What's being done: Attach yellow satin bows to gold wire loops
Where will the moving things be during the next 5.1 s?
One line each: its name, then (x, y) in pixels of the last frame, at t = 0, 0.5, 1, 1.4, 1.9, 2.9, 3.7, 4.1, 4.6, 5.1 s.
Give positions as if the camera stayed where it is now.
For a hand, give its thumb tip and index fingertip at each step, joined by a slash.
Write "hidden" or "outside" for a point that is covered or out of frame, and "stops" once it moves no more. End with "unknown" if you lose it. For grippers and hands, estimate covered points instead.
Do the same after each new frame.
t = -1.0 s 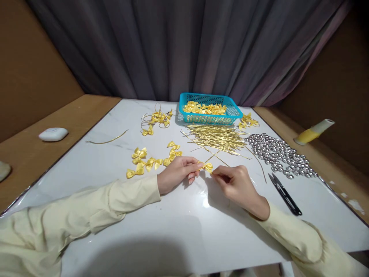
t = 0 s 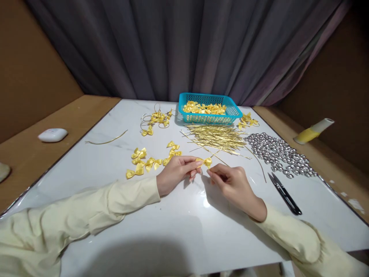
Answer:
left hand: (203, 163)/(201, 172) (203, 162)/(201, 172) (203, 163)/(199, 173) (203, 163)/(203, 173) (207, 168)/(206, 178) (204, 163)/(202, 172) (204, 168)/(208, 168) (206, 170)/(208, 169) (205, 166)/(204, 171) (205, 165)/(204, 169)
right hand: (213, 174)/(213, 183) (214, 175)/(213, 183) (213, 175)/(212, 182) (211, 173)/(211, 183) (211, 172)/(209, 180) (217, 172)/(210, 172) (216, 170)/(210, 173) (210, 173)/(210, 179) stops

